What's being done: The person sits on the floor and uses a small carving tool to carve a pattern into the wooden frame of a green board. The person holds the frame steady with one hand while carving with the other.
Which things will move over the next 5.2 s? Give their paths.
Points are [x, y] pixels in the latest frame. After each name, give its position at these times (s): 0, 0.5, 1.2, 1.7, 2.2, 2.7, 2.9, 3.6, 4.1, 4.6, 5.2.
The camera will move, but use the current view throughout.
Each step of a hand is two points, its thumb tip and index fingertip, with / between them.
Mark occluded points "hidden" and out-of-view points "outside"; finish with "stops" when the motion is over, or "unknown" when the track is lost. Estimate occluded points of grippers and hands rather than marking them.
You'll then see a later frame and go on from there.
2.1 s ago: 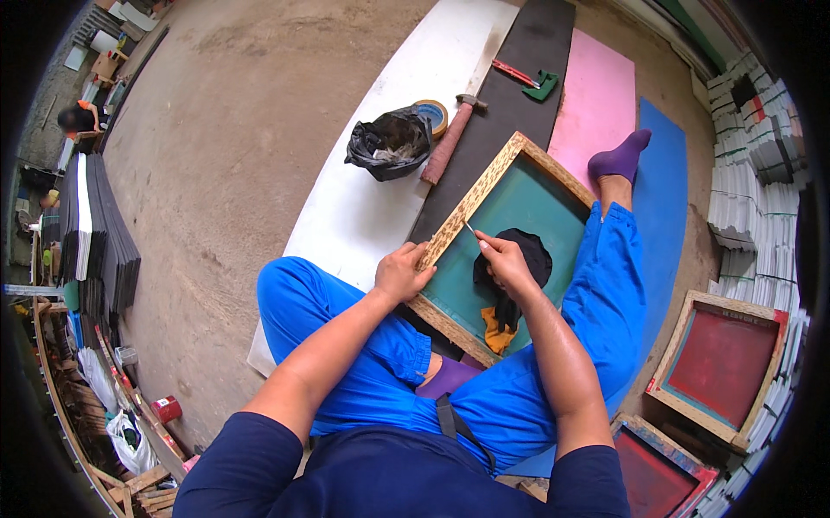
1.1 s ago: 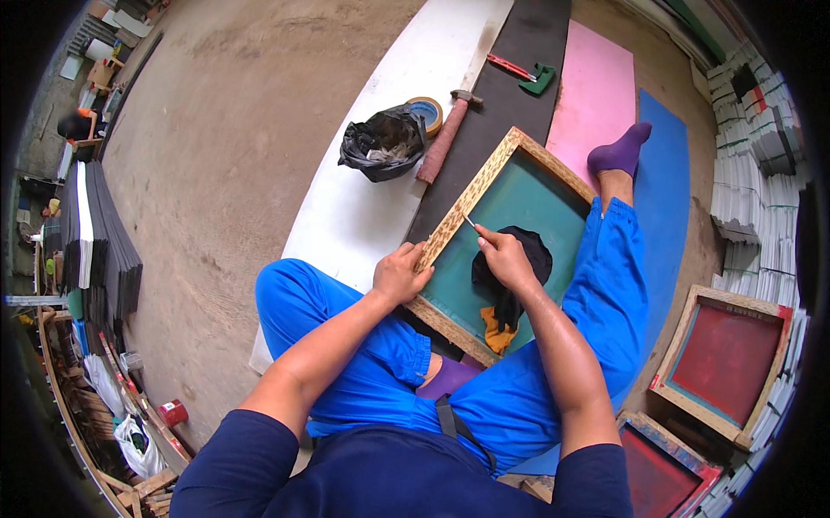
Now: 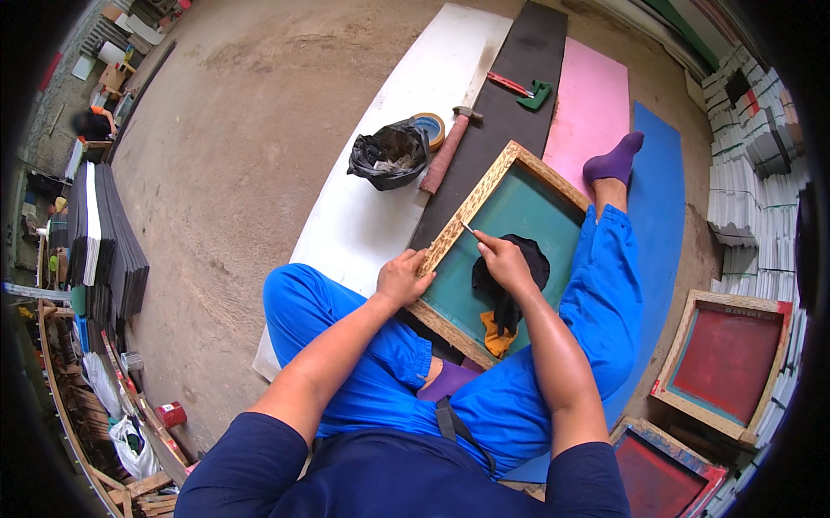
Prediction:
small red-handled carving tool: [473, 232] [473, 229] [470, 231] [468, 229] [471, 229] [476, 229] [482, 216] [475, 219] stops
right hand: [477, 246]/[478, 231] [482, 244]/[478, 231] [479, 246]/[476, 231] [478, 246]/[476, 228] [480, 240]/[477, 229] [487, 235]/[482, 227] [489, 227]/[485, 217] [480, 233]/[478, 226] [478, 228]/[475, 219] [482, 228]/[481, 217] [478, 234]/[479, 225]

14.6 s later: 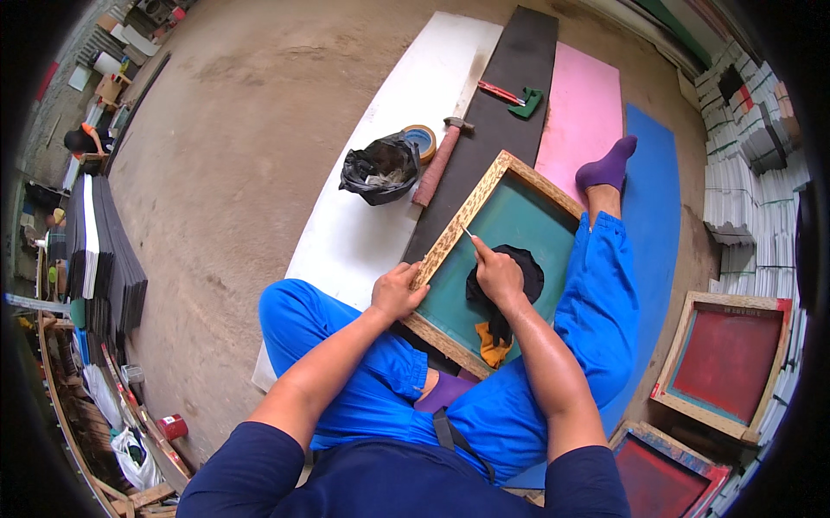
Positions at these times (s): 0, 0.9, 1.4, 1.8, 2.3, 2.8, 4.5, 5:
small red-handled carving tool: [472, 237] [473, 241] [471, 245] [476, 242] [474, 241] [467, 237] [475, 234] [480, 222]
right hand: [479, 254]/[476, 237] [482, 255]/[477, 242] [480, 262]/[477, 250] [478, 255]/[479, 239] [477, 255]/[477, 237] [476, 249]/[475, 234] [482, 247]/[482, 230] [485, 234]/[483, 221]

